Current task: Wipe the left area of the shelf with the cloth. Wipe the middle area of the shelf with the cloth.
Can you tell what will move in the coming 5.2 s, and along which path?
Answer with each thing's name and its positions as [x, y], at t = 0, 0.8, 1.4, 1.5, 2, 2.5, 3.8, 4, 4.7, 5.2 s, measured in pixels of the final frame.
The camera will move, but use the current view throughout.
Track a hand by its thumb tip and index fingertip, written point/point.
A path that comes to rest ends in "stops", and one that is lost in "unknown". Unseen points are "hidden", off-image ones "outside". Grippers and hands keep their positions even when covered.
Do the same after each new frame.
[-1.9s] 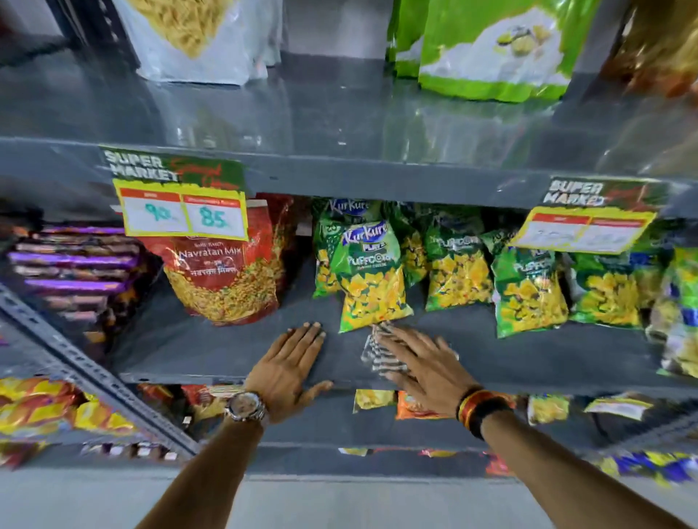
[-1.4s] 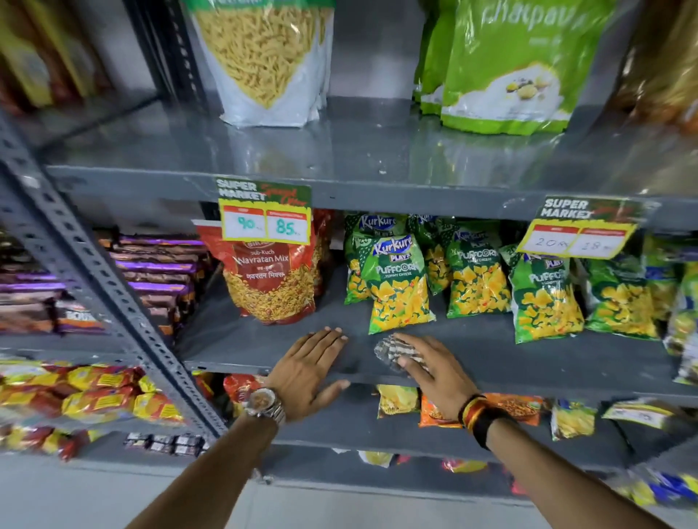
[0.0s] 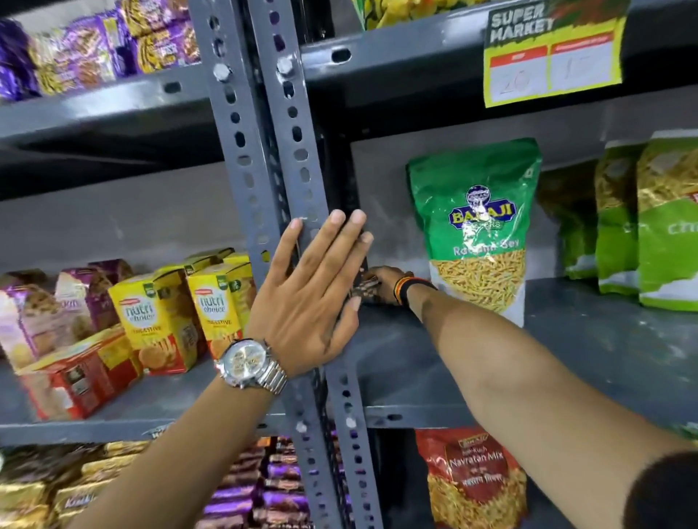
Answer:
grey and white checked cloth: [366, 288] [372, 318] [362, 335] [358, 346] [397, 347] [449, 344] [549, 380] [543, 322] [587, 340] [639, 279]
left hand: [353, 290]/[358, 228] [355, 293]/[360, 229] [353, 290]/[363, 229] [353, 290]/[363, 229] [352, 292]/[361, 231] [352, 292]/[361, 230] [394, 323]/[386, 256] [495, 401]/[464, 338] [520, 416]/[463, 348] [605, 417]/[563, 338]
right hand: [374, 294]/[370, 281] [379, 319]/[364, 309] [373, 338]/[354, 326] [364, 353]/[345, 343] [416, 346]/[392, 336] [467, 345]/[442, 331] [557, 377]/[520, 362] [556, 325]/[528, 309] [605, 344]/[573, 328] [659, 284]/[625, 266]

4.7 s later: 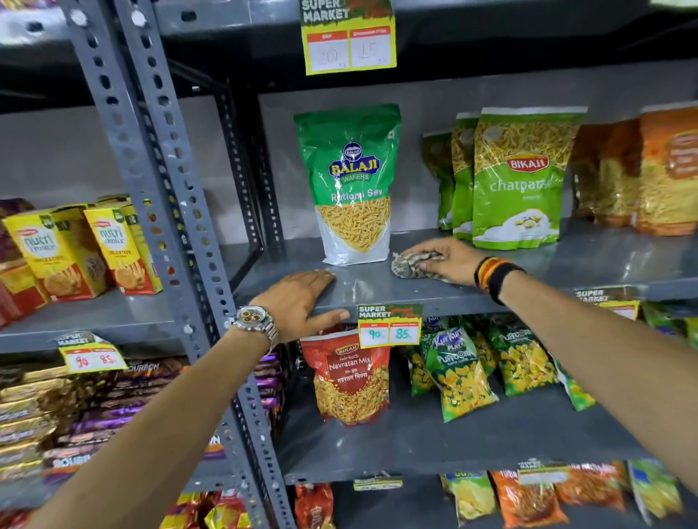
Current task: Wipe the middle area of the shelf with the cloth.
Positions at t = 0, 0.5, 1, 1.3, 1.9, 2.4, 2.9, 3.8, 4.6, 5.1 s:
grey and white checked cloth: [411, 265] [445, 220] [403, 219] [397, 230] [422, 232] [423, 280] [437, 290] [456, 251] [531, 287] [556, 246]
left hand: [347, 313]/[330, 274] [399, 310]/[393, 263] [404, 320]/[405, 265] [406, 319]/[407, 264] [398, 316]/[384, 266] [394, 318]/[379, 270] [393, 317]/[375, 271] [444, 315]/[424, 264] [448, 315]/[422, 267] [529, 297]/[486, 255]
right hand: [421, 267]/[405, 257] [454, 223]/[439, 210] [410, 217]/[401, 211] [406, 230]/[397, 226] [433, 233]/[419, 224] [438, 281]/[413, 270] [455, 294]/[429, 278] [471, 252]/[453, 242] [548, 285]/[523, 275] [570, 244]/[548, 237]

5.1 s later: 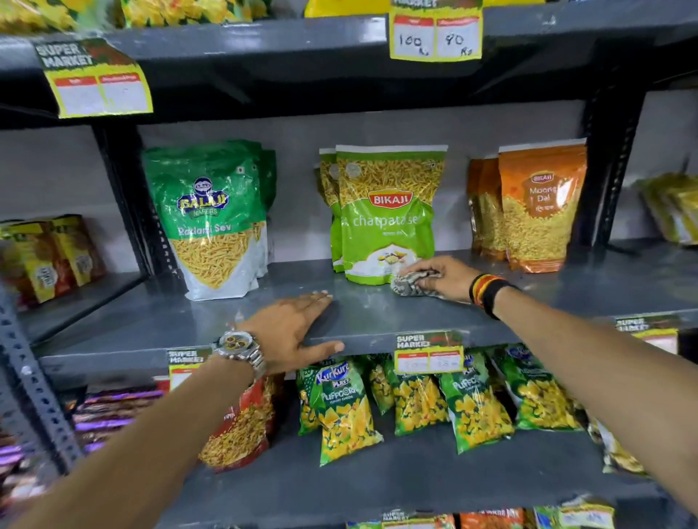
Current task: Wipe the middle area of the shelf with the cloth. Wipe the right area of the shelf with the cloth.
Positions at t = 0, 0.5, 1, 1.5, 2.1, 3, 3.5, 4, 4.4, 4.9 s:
grey and white checked cloth: [412, 284] [397, 312] [382, 313] [436, 278] [435, 266] [454, 272] [441, 280] [451, 312] [470, 300] [429, 249]
left hand: [340, 343]/[328, 293] [355, 348]/[339, 301] [358, 347]/[338, 300] [360, 347]/[339, 299] [377, 344]/[355, 297] [411, 339]/[380, 294] [409, 342]/[382, 295] [412, 343]/[382, 296] [450, 341]/[421, 289] [450, 338]/[423, 286]
right hand: [423, 282]/[406, 274] [409, 309]/[386, 300] [396, 311]/[372, 299] [441, 283]/[421, 268] [445, 266]/[432, 263] [467, 269]/[446, 265] [452, 277]/[433, 271] [469, 312]/[442, 303] [483, 298]/[460, 289] [437, 248]/[428, 242]

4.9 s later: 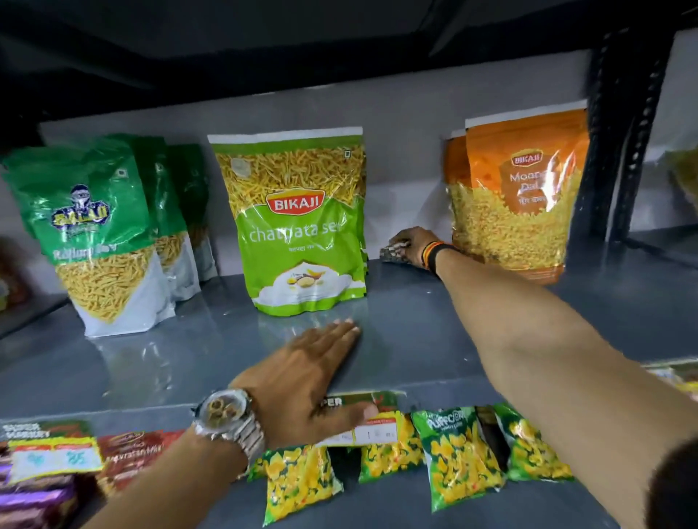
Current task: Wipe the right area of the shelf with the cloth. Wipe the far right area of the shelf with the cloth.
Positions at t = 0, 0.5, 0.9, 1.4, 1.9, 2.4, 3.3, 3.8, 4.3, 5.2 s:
grey and white checked cloth: [395, 254] [388, 272] [392, 283] [428, 301] [415, 292] [549, 277] [522, 302] [617, 266] [618, 318] [644, 227]
left hand: [371, 405]/[357, 317] [371, 407]/[359, 323] [369, 405]/[357, 323] [369, 402]/[356, 322] [370, 399]/[356, 322] [374, 407]/[357, 324] [453, 394]/[421, 316] [543, 402]/[474, 319] [589, 392]/[529, 305] [668, 374]/[595, 292]
right hand: [404, 253]/[394, 246] [395, 277]/[378, 264] [396, 287]/[380, 282] [441, 306]/[417, 294] [424, 295]/[403, 284] [564, 284]/[528, 271] [541, 305]/[508, 291] [630, 271]/[601, 258] [633, 324]/[603, 315] [664, 230]/[636, 220]

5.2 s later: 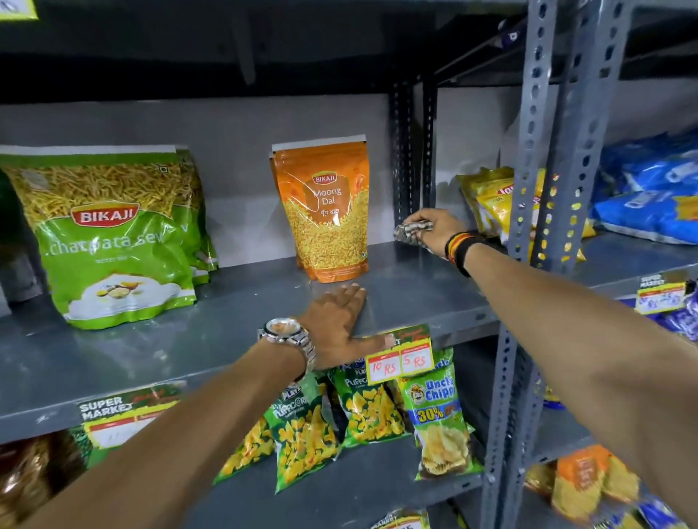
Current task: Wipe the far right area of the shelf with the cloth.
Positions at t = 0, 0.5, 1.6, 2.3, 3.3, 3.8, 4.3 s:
grey and white checked cloth: [411, 232] [388, 244] [394, 295] [389, 279] [364, 296] [284, 496] [257, 515]
left hand: [390, 338]/[365, 283] [390, 340]/[366, 280] [324, 364]/[308, 300] [322, 365]/[307, 300] [186, 398]/[196, 330] [101, 527]/[127, 432] outside/[209, 511]
right hand: [422, 235]/[407, 227] [403, 241]/[388, 237] [414, 297]/[398, 288] [393, 279]/[376, 274] [376, 300]/[358, 294] [297, 496]/[267, 484] [283, 516]/[257, 506]

